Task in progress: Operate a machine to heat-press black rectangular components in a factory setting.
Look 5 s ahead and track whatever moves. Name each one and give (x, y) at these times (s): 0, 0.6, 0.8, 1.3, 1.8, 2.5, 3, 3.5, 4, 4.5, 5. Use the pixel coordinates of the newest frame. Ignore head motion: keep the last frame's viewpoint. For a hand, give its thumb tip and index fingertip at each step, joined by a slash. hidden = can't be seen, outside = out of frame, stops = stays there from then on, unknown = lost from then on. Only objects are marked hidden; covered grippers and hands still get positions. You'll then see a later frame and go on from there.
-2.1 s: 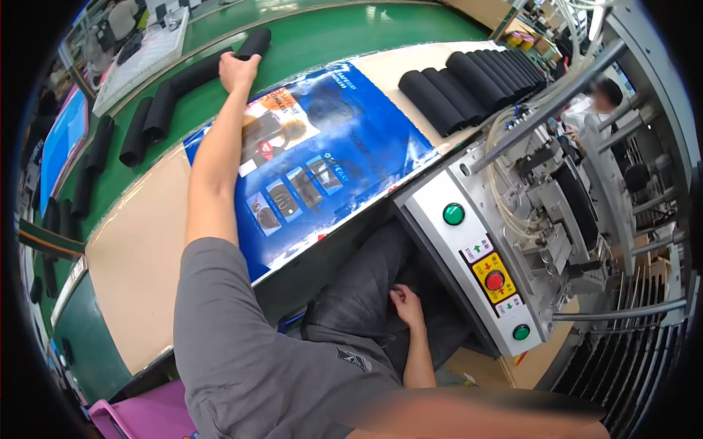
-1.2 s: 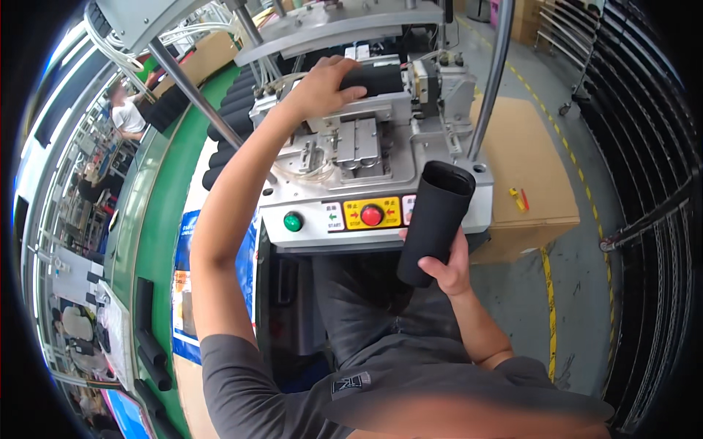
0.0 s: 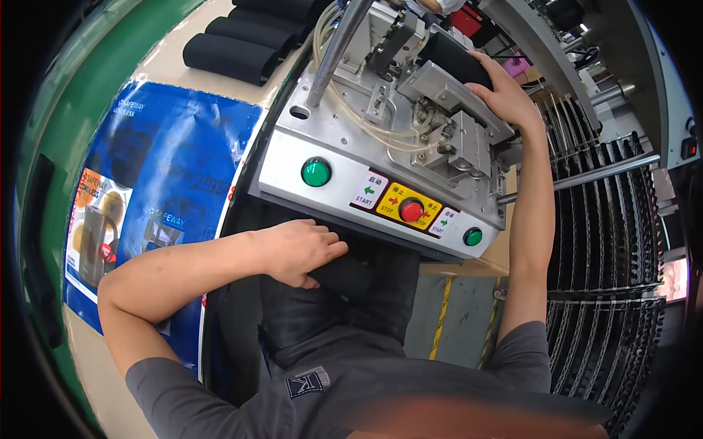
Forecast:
black fabric-covered sleeve: (454, 59) (450, 62) (452, 62) (496, 101) stops
black fabric-covered sleeve: (343, 274) (342, 274) (339, 277) (322, 231) (299, 208) (240, 152) (211, 96) (223, 84) (212, 84) stops
black fabric-covered sleeve: (38, 200) (38, 200) (38, 200) (38, 200) (38, 200) (38, 200) (38, 200) (38, 200) (46, 171) (47, 165) (107, 109)
left hand: (309, 280)/(335, 249) (310, 281)/(334, 250) (314, 285)/(336, 254) (296, 257)/(316, 215) (283, 210)/(285, 181) (211, 131)/(250, 127) (200, 113)/(222, 70) (189, 95)/(205, 43) (52, 176)/(45, 153) (45, 188)/(36, 172) (81, 149)/(70, 108)
right hand: (470, 87)/(470, 54) (469, 79)/(461, 55) (467, 76)/(463, 54) (517, 174)/(531, 150) (333, 266)/(331, 262) (312, 258)/(313, 255) (309, 257)/(309, 250) (313, 257)/(313, 251) (323, 258)/(322, 253) (321, 255)/(321, 248) (324, 262)/(317, 248)

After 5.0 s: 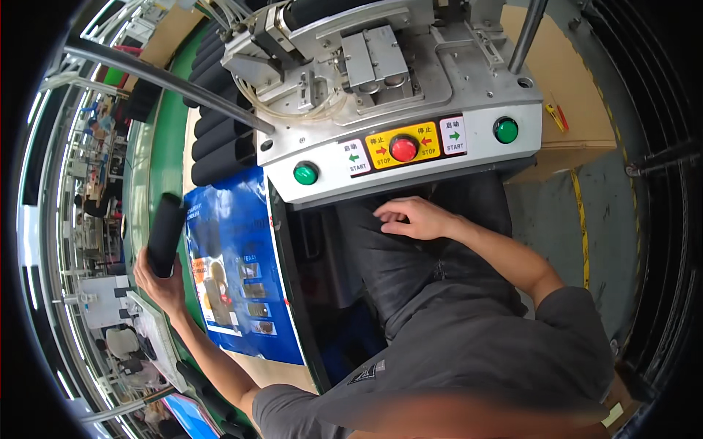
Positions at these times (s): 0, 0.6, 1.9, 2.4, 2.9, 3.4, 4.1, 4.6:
black fabric-covered sleeve: (330, 9) hidden outside (390, 239) (400, 231) (403, 234) (400, 235) (390, 236)
black fabric-covered sleeve: (165, 235) (364, 197) (489, 187) (435, 15) (302, 10) (311, 4) (305, 10) (338, 5)
left hand: (172, 258)/(148, 247) (359, 243)/(339, 189) (350, 12)/outside (379, 255)/(385, 211) (380, 251)/(382, 219) (383, 252)/(387, 218) (382, 253)/(386, 220) (377, 255)/(385, 219)
right hand: (388, 228)/(380, 218) (383, 252)/(368, 198) (518, 182)/(450, 157) (474, 69)/outside outside outside outside outside

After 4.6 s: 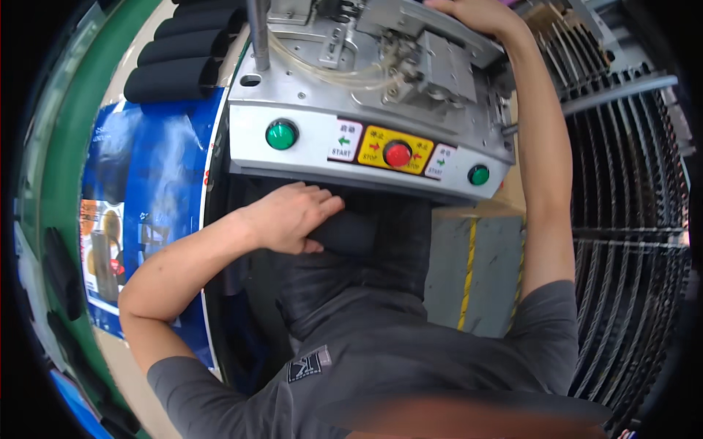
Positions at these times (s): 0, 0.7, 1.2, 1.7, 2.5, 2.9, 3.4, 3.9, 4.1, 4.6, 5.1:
black fabric-covered sleeve: (338, 230) (285, 187) (226, 159) (147, 108) (208, 1) (200, 1) stops
black fabric-covered sleeve: (434, 1) (474, 43) stops
black fabric-covered sleeve: (63, 263) (63, 263) (63, 263) (63, 263) (63, 263) (63, 263) (56, 215) (319, 220) (330, 225) (311, 260) (315, 182)
left hand: (312, 246)/(334, 211) (267, 205)/(273, 164) (233, 172)/(227, 129) (124, 105)/(158, 76) (191, 15)/outside (109, 67)/(99, 46) (65, 232)/(50, 221) (290, 222)/(312, 218) (305, 219)/(314, 194) (296, 272)/(311, 230) (302, 234)/(295, 177)
right hand: (445, 16)/(441, 1) (488, 192)/(485, 174) (337, 219)/(335, 209) (328, 218)/(328, 209) (326, 211)/(325, 201) (329, 210)/(326, 200) (328, 217)/(324, 205) (365, 192)/(314, 217) (372, 244)/(325, 225) (349, 266)/(293, 228) (305, 258)/(301, 185)

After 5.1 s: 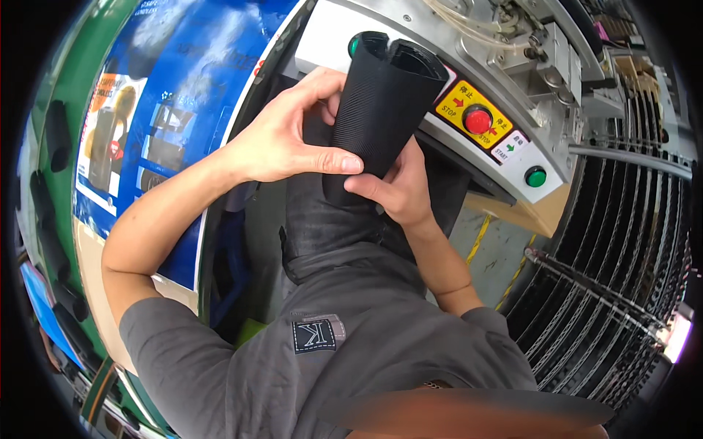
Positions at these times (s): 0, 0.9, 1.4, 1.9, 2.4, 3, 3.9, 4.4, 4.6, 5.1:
black fabric-covered sleeve: (582, 24) (566, 12) (500, 166) (378, 178) (381, 186) (379, 184) (375, 185) (371, 132) (355, 116) (357, 97)
black fabric-covered sleeve: (379, 115) (520, 200) (597, 165) outside outside outside (582, 27) (606, 61) (606, 61) hidden
left hand: (352, 164)/(366, 99) (539, 5)/outside (428, 145)/(519, 118) (345, 184)/(377, 152) (341, 185)/(370, 156) (338, 181)/(370, 153) (335, 187)/(366, 153) (332, 157)/(371, 110) (317, 136)/(351, 91) (326, 101)/(339, 56)
right hand: (344, 192)/(363, 112) (510, 216)/(487, 157) (557, 195)/(593, 157) (567, 16)/outside (560, 14)/outside (561, 19)/outside (553, 12)/(548, 4) (611, 164)/(628, 147) (560, 177)/(581, 164) (370, 156)/(368, 152)

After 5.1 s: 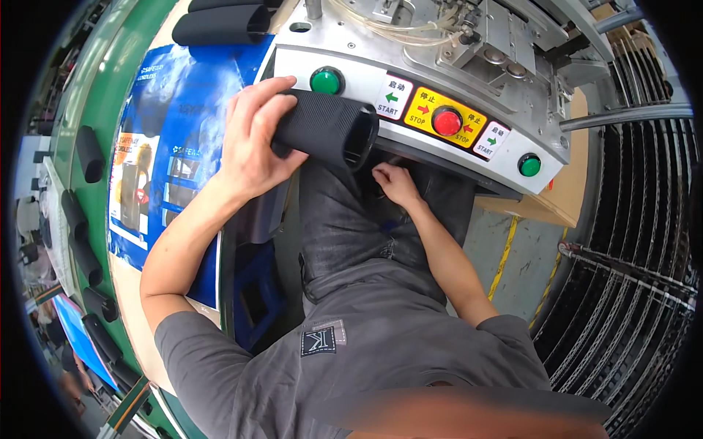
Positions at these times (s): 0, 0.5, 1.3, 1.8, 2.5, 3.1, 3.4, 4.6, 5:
black fabric-covered sleeve: (319, 126) (224, 69) (238, 82) (245, 88) (243, 85) (240, 85) (242, 83) (109, 75) (77, 123)
left hand: (300, 135)/(294, 96) (188, 59)/(236, 47) (203, 67)/(242, 65) (228, 74)/(263, 76) (221, 72)/(259, 70) (213, 69)/(253, 65) (216, 72)/(258, 67) (81, 98)/(79, 77) (65, 131)/(69, 108)
right hand: (375, 174)/(374, 172) (366, 189)/(366, 181) (335, 145)/(319, 130) (310, 133)/(300, 127) (295, 136)/(295, 131) (306, 135)/(295, 131) (288, 122)/(279, 127) (571, 274)/(595, 268) (568, 274)/(570, 272)

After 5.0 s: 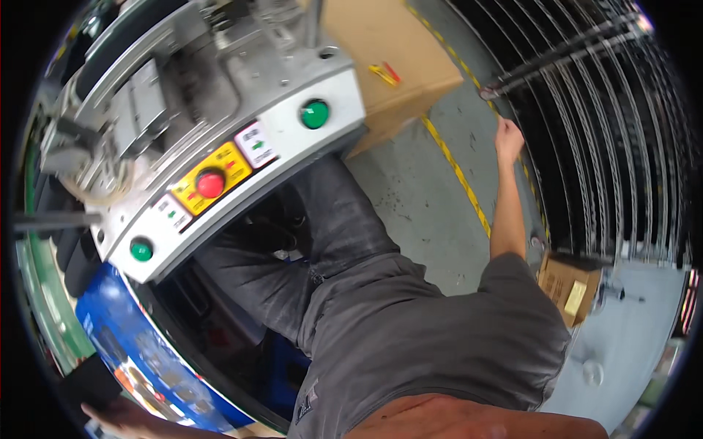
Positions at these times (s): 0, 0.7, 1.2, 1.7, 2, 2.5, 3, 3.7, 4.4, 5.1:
black fabric-covered sleeve: (88, 386) (102, 307) (96, 286) (84, 255) (82, 241) (82, 249) (82, 249) (82, 249) (82, 249) hidden
black fabric-covered sleeve: (126, 33) (126, 33) (126, 33) (126, 33) (126, 33) (126, 33) (126, 33) (126, 33) (126, 33) (153, 22)
black fabric-covered sleeve: (98, 396) (98, 396) (98, 396) (98, 396) (98, 396) (86, 361) (64, 363) (229, 288) (183, 280) (315, 210)
left hand: (88, 397)/(76, 383) (116, 311)/(90, 283) (112, 295)/(85, 265) (98, 260)/(76, 232) (93, 248)/(70, 223) (88, 341)/(98, 364) (82, 380)/(77, 366) (214, 312)/(193, 263) (227, 296)/(185, 277) (144, 48)/(140, 16)
right hand: (506, 123)/(507, 119) (261, 248)/(250, 239) (268, 229)/(267, 222) (272, 235)/(270, 228) (273, 229)/(270, 224) (284, 226)/(283, 221) (264, 235)/(261, 228) (251, 291)/(230, 273) (234, 293)/(203, 231) (319, 203)/(276, 166)

